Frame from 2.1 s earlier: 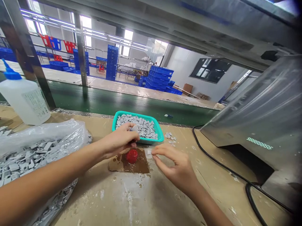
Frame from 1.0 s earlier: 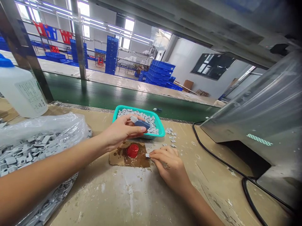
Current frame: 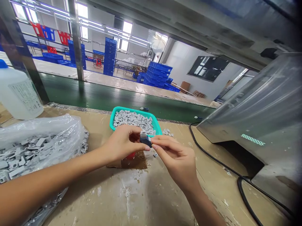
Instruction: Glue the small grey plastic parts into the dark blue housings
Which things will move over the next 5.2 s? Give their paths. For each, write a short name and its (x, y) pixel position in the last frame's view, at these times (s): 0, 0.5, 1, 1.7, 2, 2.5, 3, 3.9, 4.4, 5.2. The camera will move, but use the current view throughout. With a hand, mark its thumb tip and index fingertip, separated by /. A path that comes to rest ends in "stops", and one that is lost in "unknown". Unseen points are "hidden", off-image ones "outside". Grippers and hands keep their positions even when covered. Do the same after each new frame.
dark blue housing: (145, 140) (121, 110) (105, 106) (90, 101) (85, 100) (85, 100) (85, 100) (85, 100) (85, 100) hidden
dark blue housing: hidden hidden (138, 103) (123, 95) (125, 116) (123, 120) (123, 119) (122, 116) (126, 123) (125, 123)
small grey plastic part: hidden hidden hidden hidden hidden hidden hidden (137, 124) (138, 133) (139, 134)
left hand: (150, 146)/(140, 147) (125, 104)/(127, 103) (111, 101)/(113, 90) (124, 96)/(129, 94) (133, 123)/(134, 115) (132, 126)/(132, 119) (129, 125)/(130, 120) (139, 126)/(137, 123) (140, 134)/(138, 132) (140, 135)/(137, 134)
right hand: (155, 145)/(150, 145) (154, 121)/(156, 105) (151, 127)/(148, 130) (150, 128)/(145, 125) (149, 126)/(144, 127) (152, 126)/(145, 125) (146, 127)/(145, 127) (142, 124)/(136, 127) (146, 134)/(139, 137) (143, 136)/(137, 139)

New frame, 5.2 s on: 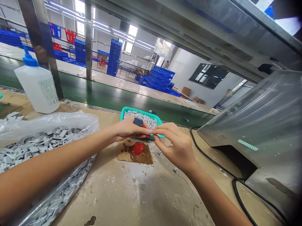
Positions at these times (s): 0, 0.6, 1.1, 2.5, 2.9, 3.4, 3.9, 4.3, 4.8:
dark blue housing: (138, 122) (131, 115) (139, 112) (140, 119) (136, 110) (127, 103) (133, 117) (137, 112) (131, 97)
small grey plastic part: (152, 132) (142, 144) (143, 146) (145, 167) stops
small grey plastic part: hidden hidden hidden hidden hidden hidden (147, 116) (149, 119) (154, 114)
left hand: (154, 132)/(150, 132) (142, 121)/(136, 118) (142, 113)/(141, 113) (143, 123)/(139, 113) (137, 111)/(134, 102) (132, 106)/(128, 100) (139, 114)/(137, 111) (151, 117)/(147, 119) (135, 103)/(134, 101)
right hand: (157, 134)/(151, 135) (148, 146)/(145, 148) (148, 147)/(144, 149) (165, 125)/(161, 122) (167, 138)/(160, 134) (149, 127)/(145, 127) (148, 117)/(147, 118) (150, 120)/(149, 120) (154, 116)/(153, 116)

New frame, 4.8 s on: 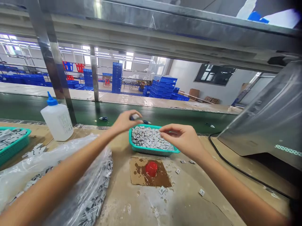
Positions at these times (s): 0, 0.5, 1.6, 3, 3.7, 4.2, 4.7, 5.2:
dark blue housing: (134, 117) hidden (158, 137) (114, 102) (95, 116) (95, 116) (95, 116) hidden
dark blue housing: (103, 119) hidden hidden (125, 147) stops
dark blue housing: (146, 122) (146, 122) (146, 122) (146, 122) (114, 108) (145, 131) (146, 138) (134, 132)
small grey plastic part: (159, 131) (160, 162) (157, 166) hidden hidden hidden hidden hidden
small grey plastic part: hidden hidden hidden hidden (160, 137) (162, 136) (161, 148) (164, 178)
right hand: (160, 134)/(159, 133) (167, 163)/(160, 163) (166, 167)/(157, 170) (165, 138)/(159, 134) (160, 139)/(159, 137) (167, 135)/(162, 136) (167, 149)/(163, 152) (170, 177)/(166, 181)

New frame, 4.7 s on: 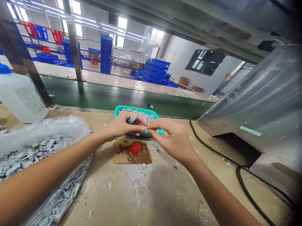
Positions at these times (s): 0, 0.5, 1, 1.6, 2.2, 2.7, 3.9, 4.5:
dark blue housing: (132, 119) (116, 113) (126, 111) (143, 114) (137, 117) (143, 117) hidden (45, 97)
dark blue housing: (150, 105) (150, 105) (150, 105) (150, 105) (150, 105) (150, 105) (150, 105) (111, 85)
small grey plastic part: (146, 128) (147, 156) (147, 155) (151, 153) (161, 123) (148, 116) hidden hidden
left hand: (147, 129)/(147, 126) (122, 117)/(122, 109) (136, 111)/(133, 112) (145, 121)/(144, 112) (144, 116)/(140, 118) (145, 121)/(139, 118) (97, 99)/(96, 95) (111, 86)/(112, 92)
right hand: (152, 129)/(148, 131) (153, 155)/(149, 159) (154, 154)/(150, 158) (158, 152)/(154, 155) (165, 125)/(162, 124) (151, 119)/(148, 117) (150, 124)/(143, 122) (159, 119)/(158, 119)

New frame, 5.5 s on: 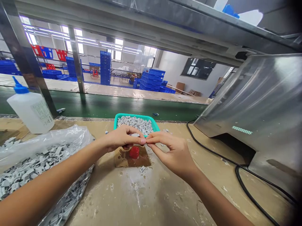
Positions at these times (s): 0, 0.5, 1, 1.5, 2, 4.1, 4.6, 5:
dark blue housing: (134, 136) (117, 135) (108, 129) (112, 128) (123, 131) hidden (64, 108) (64, 108)
dark blue housing: (155, 114) (155, 114) (155, 114) (155, 114) (155, 114) (155, 114) (155, 114) (94, 105)
small grey plastic part: (145, 141) (132, 163) (131, 162) (136, 157) (148, 133) hidden hidden hidden
left hand: (149, 140)/(145, 142) (129, 130)/(136, 122) (131, 120)/(130, 119) (132, 126)/(132, 121) (136, 131)/(137, 127) unknown
right hand: (151, 141)/(146, 143) (136, 166)/(133, 168) (136, 166)/(133, 170) (140, 159)/(137, 163) (149, 134)/(150, 131) unknown

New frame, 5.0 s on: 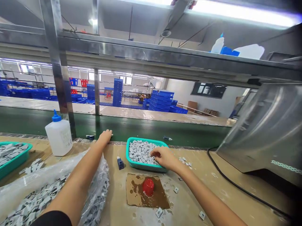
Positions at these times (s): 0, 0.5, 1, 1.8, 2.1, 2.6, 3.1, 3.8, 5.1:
dark blue housing: (111, 134) (134, 156) (135, 159) (124, 163) (124, 159) (131, 160) (138, 154) (152, 167) (138, 162)
small grey plastic part: hidden (149, 143) (149, 161) (149, 197) (145, 203) (146, 202) (168, 175) (159, 161) hidden
left hand: (116, 137)/(115, 133) (143, 144)/(142, 146) (143, 145)/(142, 145) (138, 146)/(138, 146) (135, 150)/(136, 143) (140, 153)/(140, 148) (149, 153)/(147, 151) (152, 162)/(151, 159) (141, 151)/(146, 148)
right hand: (159, 158)/(152, 157) (149, 140)/(147, 137) (144, 147)/(143, 148) (157, 195)/(152, 197) (152, 205)/(148, 209) (152, 204)/(149, 211) (172, 177)/(172, 178) (160, 163)/(159, 160) (183, 219)/(186, 217)

